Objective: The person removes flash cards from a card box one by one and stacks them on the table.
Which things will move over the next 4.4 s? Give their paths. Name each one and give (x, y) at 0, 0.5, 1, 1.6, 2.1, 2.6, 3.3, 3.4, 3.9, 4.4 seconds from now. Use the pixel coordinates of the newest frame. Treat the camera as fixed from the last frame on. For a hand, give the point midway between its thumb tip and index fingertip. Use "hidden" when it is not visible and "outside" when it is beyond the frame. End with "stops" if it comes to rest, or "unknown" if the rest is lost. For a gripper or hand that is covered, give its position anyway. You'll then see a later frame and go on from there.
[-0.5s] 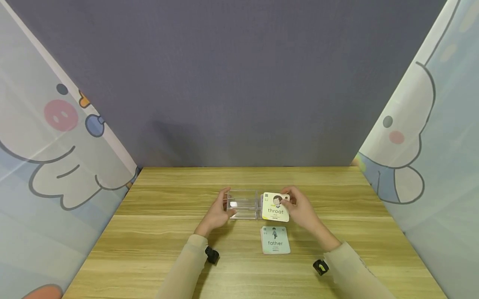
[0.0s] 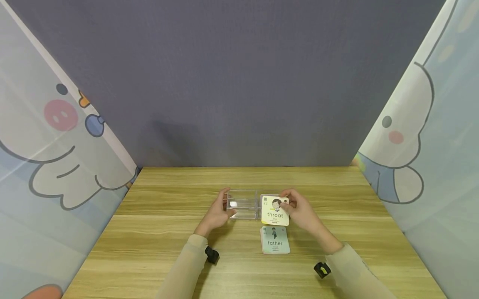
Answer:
yellow "throat" flash card: (275, 210) (275, 216) (276, 222) (276, 227) (276, 231) (275, 236) stops
right hand: (282, 205) (282, 210) (282, 217) (281, 221) (280, 225) (278, 230) (277, 233) stops

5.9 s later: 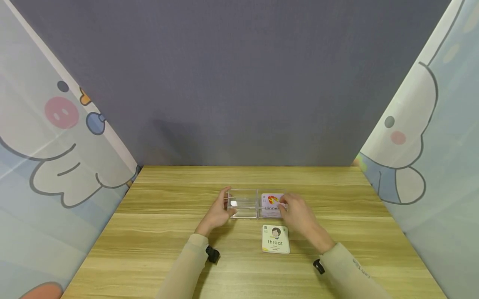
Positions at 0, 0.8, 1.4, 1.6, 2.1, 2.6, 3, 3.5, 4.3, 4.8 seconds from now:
right hand: (280, 209) (281, 200) (281, 200) (281, 200) (280, 201) (281, 201) (281, 201) (282, 201) stops

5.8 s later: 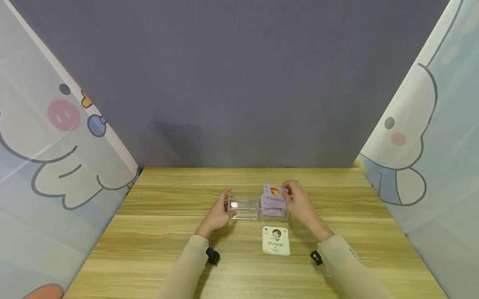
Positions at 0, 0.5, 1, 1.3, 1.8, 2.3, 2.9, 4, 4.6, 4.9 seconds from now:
purple "slippers" flash card: (275, 196) (276, 198) (276, 200) (276, 203) (275, 208) (274, 213) (275, 220) (275, 233) (275, 236) (276, 238)
right hand: (284, 194) (284, 192) (285, 194) (285, 196) (284, 202) (283, 207) (283, 214) (283, 227) (282, 230) (282, 233)

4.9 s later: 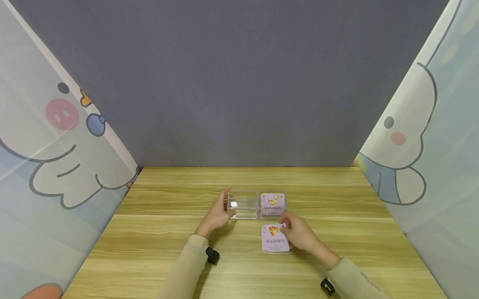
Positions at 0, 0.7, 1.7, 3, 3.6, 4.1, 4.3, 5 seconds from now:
right hand: (282, 233) (281, 236) (284, 227) (281, 209) (280, 203) stops

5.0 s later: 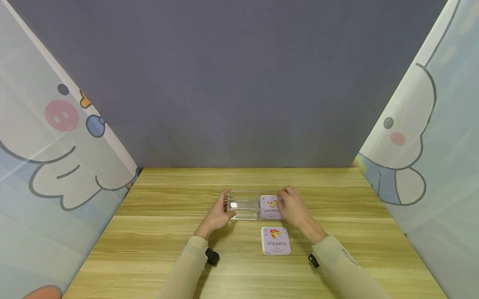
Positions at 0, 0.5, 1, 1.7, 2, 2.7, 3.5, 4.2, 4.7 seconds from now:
purple "sandals" flash card: (272, 208) (273, 207) (273, 208) (273, 207) (273, 207) (274, 206) (275, 203) (275, 200) (275, 197)

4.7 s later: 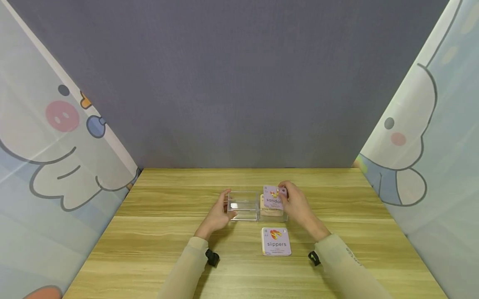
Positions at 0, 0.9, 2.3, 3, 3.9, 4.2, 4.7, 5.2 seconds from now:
purple "sandals" flash card: (275, 198) (275, 198) (277, 209) (278, 219) (277, 231) (277, 235) (275, 238) (274, 240)
right hand: (280, 194) (281, 193) (284, 205) (284, 214) (281, 227) (281, 230) (278, 233) (279, 236)

